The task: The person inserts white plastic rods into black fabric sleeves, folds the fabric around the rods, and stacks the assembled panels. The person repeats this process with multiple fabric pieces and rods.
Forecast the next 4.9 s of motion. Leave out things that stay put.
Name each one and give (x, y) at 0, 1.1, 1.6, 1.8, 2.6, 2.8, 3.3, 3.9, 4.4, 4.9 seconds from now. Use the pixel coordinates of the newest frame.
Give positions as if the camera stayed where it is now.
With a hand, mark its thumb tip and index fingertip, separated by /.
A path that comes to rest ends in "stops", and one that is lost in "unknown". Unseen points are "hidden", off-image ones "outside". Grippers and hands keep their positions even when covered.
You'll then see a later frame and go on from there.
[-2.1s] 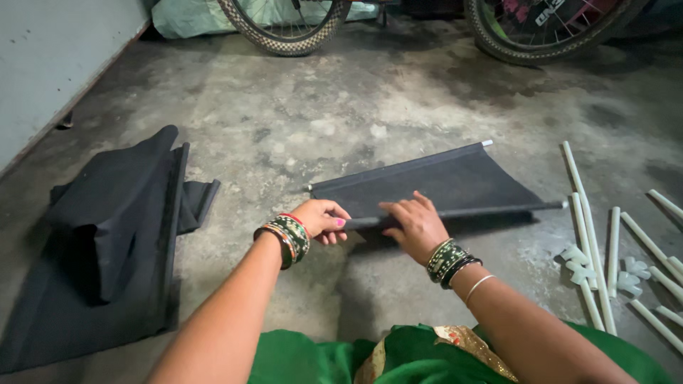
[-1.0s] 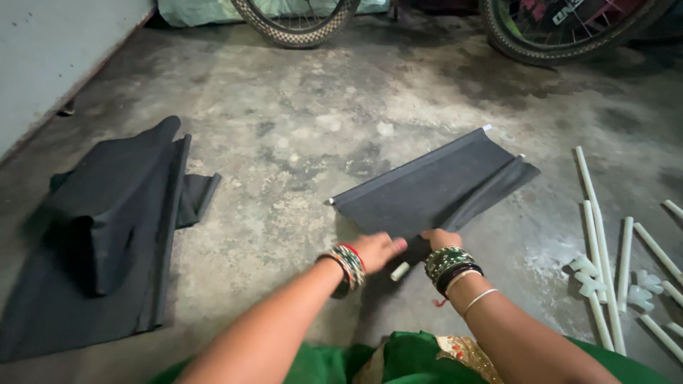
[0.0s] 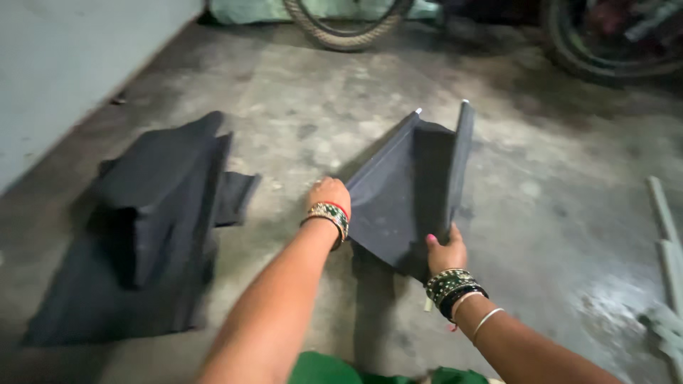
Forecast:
black fabric panel with two rods: (411, 194) (281, 189) (272, 195) (268, 190) (258, 189) (260, 194) (249, 195) (236, 204) stops
black fabric sleeve sheet: (160, 181) (160, 181) (160, 181) (160, 181) (134, 180) (145, 187) (157, 187) (116, 175) (136, 167) (159, 185)
stack of black fabric sheets: (123, 288) (123, 288) (123, 288) (123, 288) (126, 292) (136, 299) (134, 303) (58, 302) (38, 297) (82, 295)
left hand: (338, 197)/(336, 193) (243, 235)/(231, 234) (218, 245)/(178, 218) (217, 251)/(167, 226) (216, 233)/(224, 219) (226, 227)/(230, 227) (231, 227)/(235, 229) (173, 237)/(168, 228) (179, 216)/(124, 188) (177, 232)/(172, 228)
right hand: (427, 237)/(449, 223) (296, 255)/(294, 224) (289, 280)/(295, 232) (293, 287)/(291, 244) (300, 273)/(288, 244) (302, 279)/(286, 251) (297, 286)/(277, 262) stops

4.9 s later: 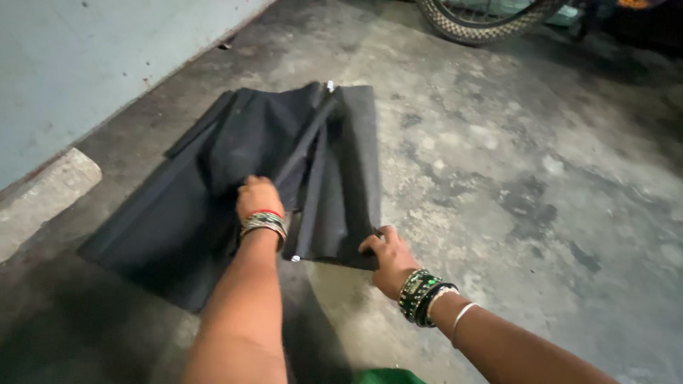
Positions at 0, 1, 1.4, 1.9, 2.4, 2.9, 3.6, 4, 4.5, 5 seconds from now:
black fabric panel with two rods: (341, 181) (277, 204) stops
black fabric sleeve sheet: (256, 139) (572, 162) (660, 271) (675, 305) (624, 319) stops
stack of black fabric sheets: (171, 229) (390, 210) (455, 230) (474, 279) stops
left hand: (265, 189)/(261, 184) (509, 185)/(513, 182) (539, 286)/(549, 277) (643, 308)/(632, 301) outside outside outside outside outside outside
right hand: (381, 273)/(364, 248) (554, 252)/(573, 216) (649, 333)/(676, 299) (669, 349)/outside outside outside outside outside outside outside

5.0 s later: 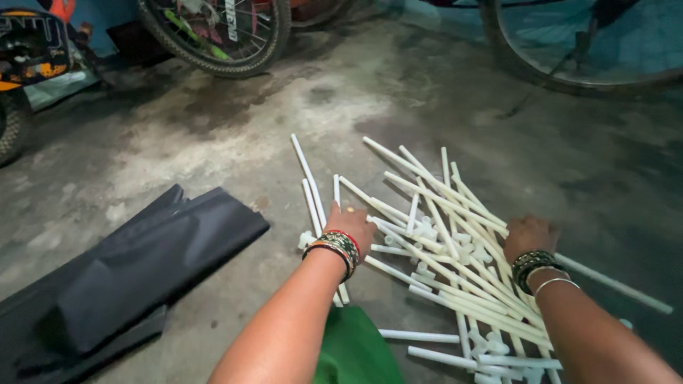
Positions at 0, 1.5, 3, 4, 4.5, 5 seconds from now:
black fabric sleeve sheet: (155, 267) (155, 267) (155, 267) (155, 267) (141, 246) (146, 249)
long white plastic rod: (555, 257) hidden outside outside outside outside
long white plastic rod: (411, 219) outside outside outside stops
left hand: (363, 237)/(369, 229) outside outside outside outside outside
right hand: (508, 236)/(511, 226) (111, 348)/(140, 288) (114, 291)/(134, 293) (144, 300)/(122, 283) (134, 292)/(123, 277) (90, 246)/(86, 251)

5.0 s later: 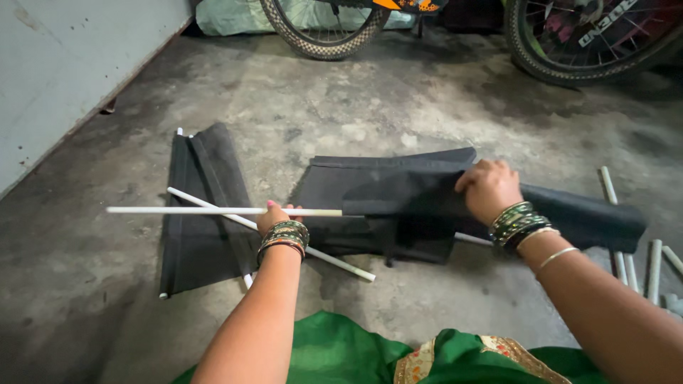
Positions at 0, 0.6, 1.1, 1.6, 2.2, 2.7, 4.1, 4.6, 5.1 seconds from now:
black fabric sleeve sheet: (486, 205) (446, 193) (461, 183) (496, 201) (488, 214) (491, 216) (487, 214) (494, 217) (494, 215)
long white plastic rod: (226, 211) (255, 207) (254, 210) (247, 202) (247, 203) (245, 194) (275, 175) (294, 168) (298, 174)
left hand: (268, 203)/(278, 207) (277, 205)/(280, 207) (275, 205)/(277, 208) (274, 194)/(278, 200) (284, 198)/(284, 204) (283, 186)/(285, 191) (319, 180)/(318, 185) (346, 185)/(344, 188) (349, 184)/(348, 189)
right hand: (469, 183)/(459, 184) (423, 245)/(420, 217) (449, 193)/(452, 189) (471, 241)/(488, 200) (438, 264)/(452, 253) (438, 245)/(440, 235) (430, 236)/(431, 227) (440, 226)/(436, 220) (442, 233)/(444, 230)

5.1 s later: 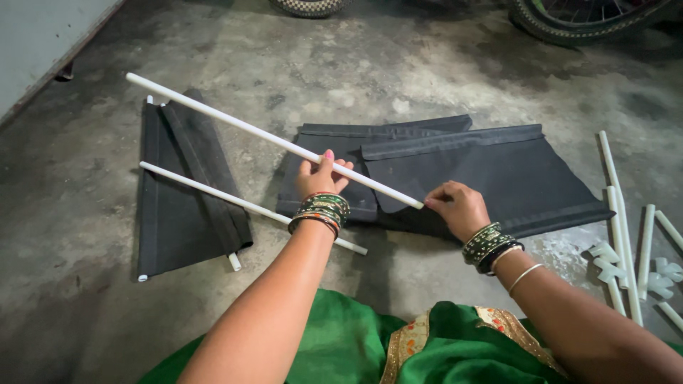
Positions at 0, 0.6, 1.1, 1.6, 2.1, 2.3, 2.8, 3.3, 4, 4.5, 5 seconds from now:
black fabric sleeve sheet: (480, 181) (491, 187) (483, 180) (488, 192) (491, 192) (493, 192) (490, 192) (490, 194) (449, 161) (459, 170) (451, 181)
long white plastic rod: (275, 141) (313, 154) (311, 151) (365, 168) (367, 166) (369, 171) (367, 170) (369, 174) (465, 177) (474, 170) (460, 170)
left hand: (330, 151)/(330, 156) (404, 186)/(402, 188) (336, 147)/(340, 158) (366, 156)/(365, 162) (361, 154)/(360, 158) (327, 143)/(325, 149) (349, 152)/(353, 159) (360, 159)/(360, 163) (321, 147)/(324, 149) (361, 158)/(347, 134) (379, 148)/(379, 138)
right hand: (428, 201)/(429, 198) (416, 192)/(418, 188) (437, 189)/(439, 181) (428, 193)/(430, 184) (427, 193)/(429, 184) (428, 195)/(430, 186) (424, 194)/(425, 182) (423, 196)/(423, 186) (468, 185)/(467, 172) (487, 180)/(486, 169) (481, 180)/(478, 167)

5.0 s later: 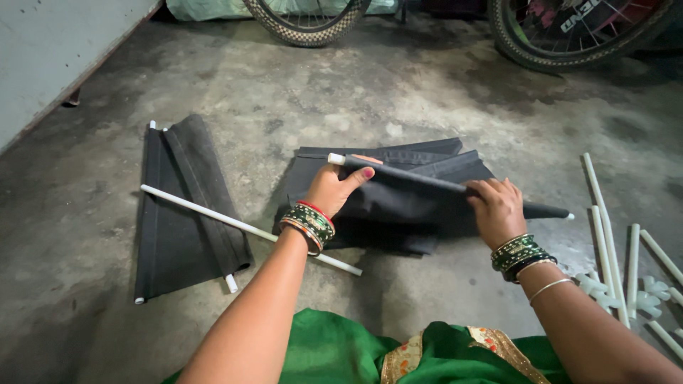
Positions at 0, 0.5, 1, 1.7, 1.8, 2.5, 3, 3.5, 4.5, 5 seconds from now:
black fabric sleeve sheet: (443, 197) (432, 173) (427, 194) (410, 223) (403, 211) (416, 169) (416, 169) (418, 169) (428, 219) (440, 199)
long white plastic rod: (450, 187) (447, 138) (442, 163) (420, 195) (420, 195) (420, 193) (420, 193) (423, 192) (422, 194) (429, 177)
long white plastic rod: (251, 229) (251, 229) (251, 229) (251, 229) (251, 229) (252, 226) (262, 205) (259, 204) (249, 209) (250, 210)
left hand: (373, 168)/(374, 158) (293, 159)/(293, 181) (293, 165)/(291, 189) (325, 203)/(311, 195) (301, 167)/(293, 158) (324, 259)/(330, 246) (327, 213)/(338, 212) (326, 209)/(338, 205) (320, 216)/(332, 208) (321, 217)/(334, 211)
right hand: (471, 196)/(467, 184) (530, 181)/(581, 180) (538, 177)/(526, 172) (513, 189)/(514, 190) (515, 186)/(529, 186) (437, 240)/(442, 210) (454, 240)/(462, 223) (462, 240)/(466, 223) (429, 231)/(424, 220) (443, 227)/(445, 224)

